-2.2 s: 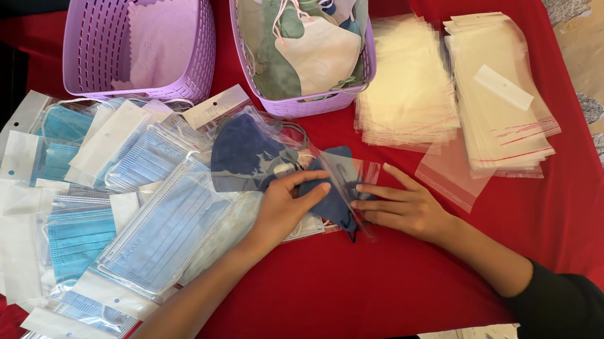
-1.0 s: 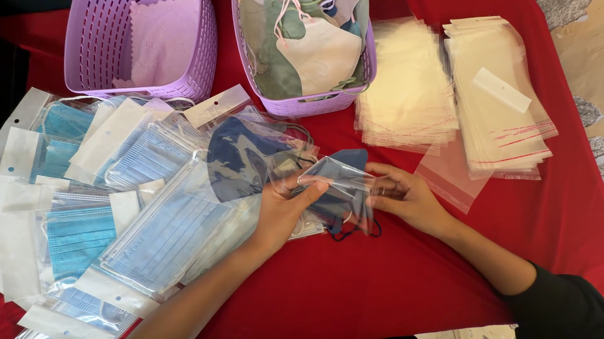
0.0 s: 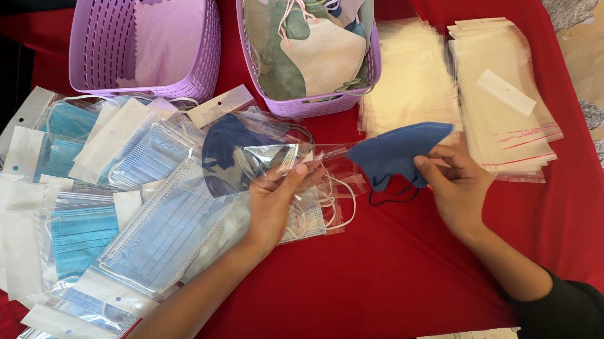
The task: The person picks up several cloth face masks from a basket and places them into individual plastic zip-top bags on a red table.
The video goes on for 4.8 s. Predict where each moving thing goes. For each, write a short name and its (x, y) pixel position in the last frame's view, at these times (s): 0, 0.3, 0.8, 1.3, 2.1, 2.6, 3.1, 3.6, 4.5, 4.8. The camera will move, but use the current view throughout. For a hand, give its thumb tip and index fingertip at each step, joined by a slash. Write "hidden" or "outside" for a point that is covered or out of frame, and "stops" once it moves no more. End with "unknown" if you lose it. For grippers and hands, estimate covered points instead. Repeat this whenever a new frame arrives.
navy blue cloth mask: (396, 153) (365, 187) (365, 192) (366, 181) (361, 195) (359, 195) (359, 193) (362, 198) (355, 199) (346, 182)
clear plastic bag: (300, 168) (323, 172) (349, 184) (356, 172) (364, 189) (365, 190) (366, 188) (369, 190) (374, 194) (357, 184)
left hand: (303, 167)/(308, 156) (335, 194)/(330, 161) (345, 212)/(346, 169) (332, 193)/(328, 158) (342, 199)/(336, 170) (334, 192)/(332, 177) (345, 202)/(337, 173) (345, 201)/(342, 170) (344, 202)/(345, 191) (320, 177)/(320, 177)
right hand: (422, 159)/(425, 153) (395, 181)/(391, 176) (392, 187)/(390, 180) (394, 183)/(395, 166) (384, 194)/(384, 182) (376, 205)/(375, 202) (371, 203)/(371, 196) (373, 200)/(371, 187) (369, 203)/(369, 193) (375, 196)/(372, 183)

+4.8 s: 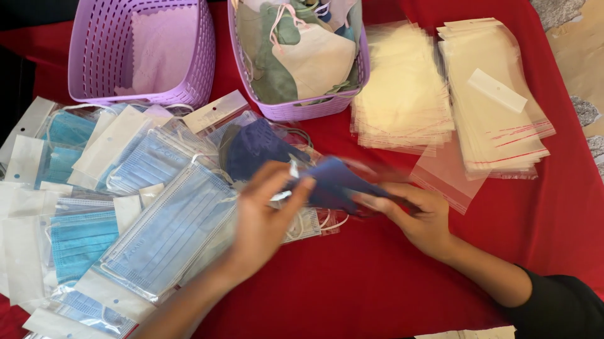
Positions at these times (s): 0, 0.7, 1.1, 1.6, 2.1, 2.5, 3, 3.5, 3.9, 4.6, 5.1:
navy blue cloth mask: (335, 186) (278, 169) stops
clear plastic bag: (347, 186) (301, 168) stops
pale pink cloth mask: (318, 59) (318, 59) (326, 52) (321, 48) (340, 229) (343, 223) (354, 211) (356, 190) (421, 152) (366, 191) (367, 191)
clear plastic bag: hidden hidden hidden hidden (405, 112) (402, 127) (345, 163) (311, 158) (296, 145) (287, 170) (316, 159)
left hand: (309, 181)/(309, 181) (324, 78)/(323, 87) (343, 77)/(314, 44) (317, 49)/(315, 46) (320, 222)/(329, 191) (327, 194)/(337, 194) (338, 197)/(339, 191) (320, 180)/(325, 169) (288, 168)/(299, 156) (361, 265)/(356, 218) (306, 180)/(319, 158)
right hand: (366, 199)/(363, 185) (356, 204)/(344, 187) (358, 205)/(346, 189) (359, 204)/(349, 190) (393, 160)/(392, 146) (409, 156)/(403, 149) (392, 193)/(384, 176) (372, 193)/(370, 178) (434, 167)/(437, 163) (392, 189)/(388, 181) (392, 189)/(389, 178)

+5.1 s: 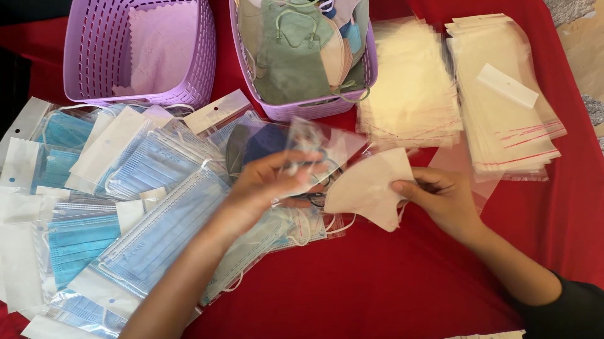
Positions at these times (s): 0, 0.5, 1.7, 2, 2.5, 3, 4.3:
pale pink cloth mask: (370, 188) (368, 191) (359, 207) (359, 204) (367, 208) (225, 186) (225, 186)
clear plastic bag: (319, 155) (346, 172) (360, 198) (370, 198) (380, 205) (238, 180) (238, 180)
left hand: (308, 177)/(322, 154) (336, 200)/(310, 141) (342, 213)/(335, 169) (343, 207)/(342, 170) (336, 205)/(338, 192) (213, 115)/(203, 78) (292, 70)/(281, 57)
right hand: (395, 186)/(392, 174) (393, 190)/(387, 184) (381, 207)/(378, 203) (384, 206)/(384, 200) (386, 203)/(385, 192) (365, 206)/(353, 184) (365, 202)/(353, 181)

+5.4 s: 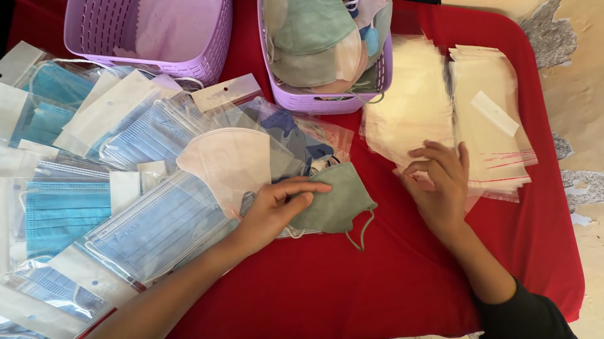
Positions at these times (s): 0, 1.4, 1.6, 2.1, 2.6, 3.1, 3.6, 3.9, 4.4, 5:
sage green cloth mask: (335, 200) (336, 199) (337, 198) (335, 186) (406, 157) (413, 191) (370, 176) (359, 189) (356, 197) (356, 202)
clear plastic bag: (406, 127) (339, 195) (338, 182) (334, 177) (274, 119) (278, 120) (307, 139) (312, 154) (320, 155) (330, 186)
left hand: (310, 196)/(329, 187) (323, 203)/(329, 190) (317, 196)/(323, 188) (313, 189)/(328, 187) (277, 169)/(289, 152) (274, 165)/(286, 147) (306, 189)/(308, 153) (310, 200)/(312, 165) (325, 212)/(323, 169) (338, 222)/(336, 180)
right hand: (396, 170)/(409, 175) (369, 210)/(366, 202) (400, 170)/(396, 156) (374, 208)/(371, 184) (425, 173)/(431, 165) (431, 203)/(444, 196) (390, 192)/(387, 184) (381, 199)/(377, 191) (375, 202)/(371, 196) (369, 208)/(366, 196)

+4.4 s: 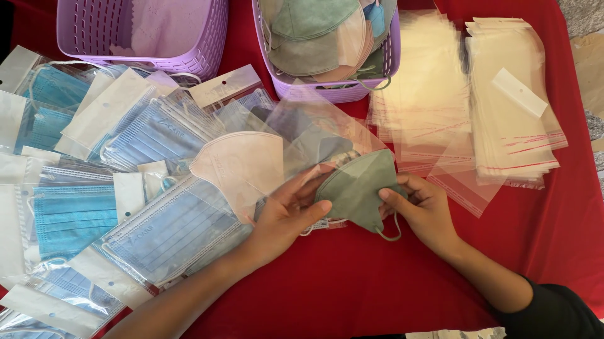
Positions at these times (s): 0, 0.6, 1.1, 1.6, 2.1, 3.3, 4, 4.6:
sage green cloth mask: (361, 189) (361, 195) (375, 209) (383, 199) (375, 199) (364, 205) (359, 201) (358, 218)
clear plastic bag: (323, 146) (334, 178) (357, 193) (348, 215) (355, 203) (361, 203) (363, 202) (371, 214)
left hand: (328, 207)/(324, 162) (341, 217)/(339, 172) (351, 261)/(364, 196) (331, 227)/(341, 172) (322, 213)/(351, 182) (331, 209)/(327, 185) (335, 209)/(330, 182) (340, 209)/(340, 194)
right hand: (383, 193)/(379, 186) (376, 200)/(373, 187) (388, 195)/(377, 183) (401, 195)/(400, 173) (400, 193)/(419, 160) (382, 212)/(381, 197) (376, 200)/(378, 186) (361, 214)/(363, 202)

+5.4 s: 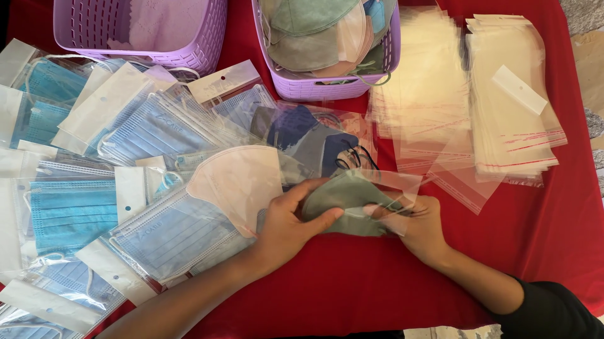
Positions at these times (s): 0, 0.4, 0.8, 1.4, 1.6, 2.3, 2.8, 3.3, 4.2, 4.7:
sage green cloth mask: (349, 203) (350, 209) (263, 165) (264, 178) stops
clear plastic bag: (366, 202) (369, 207) (284, 166) (324, 228) stops
sage green cloth mask: (311, 14) (311, 14) (311, 14) outside outside (315, 159) (334, 168) (333, 175) (329, 172) (357, 194)
clear plastic bag: hidden hidden hidden (432, 143) (432, 143) (433, 141) (425, 123) (428, 141) (351, 158) (358, 185)
left hand: (339, 216)/(333, 184) (327, 201)/(325, 193) (234, 152)/(235, 126) (298, 45)/(293, 11) (285, 13)/(280, 16) (292, 163)/(311, 161) (319, 178)/(337, 159) (321, 182)/(337, 165) (315, 169)/(323, 172) (342, 213)/(342, 214)
right hand: (373, 214)/(376, 204) (371, 212)/(372, 193) (378, 192)/(371, 179) (362, 209)/(349, 193) (362, 206)/(350, 190) (433, 144)/(422, 133) (435, 135)/(437, 127) (442, 127)/(444, 120) (410, 146)/(414, 133) (374, 200)/(376, 157)

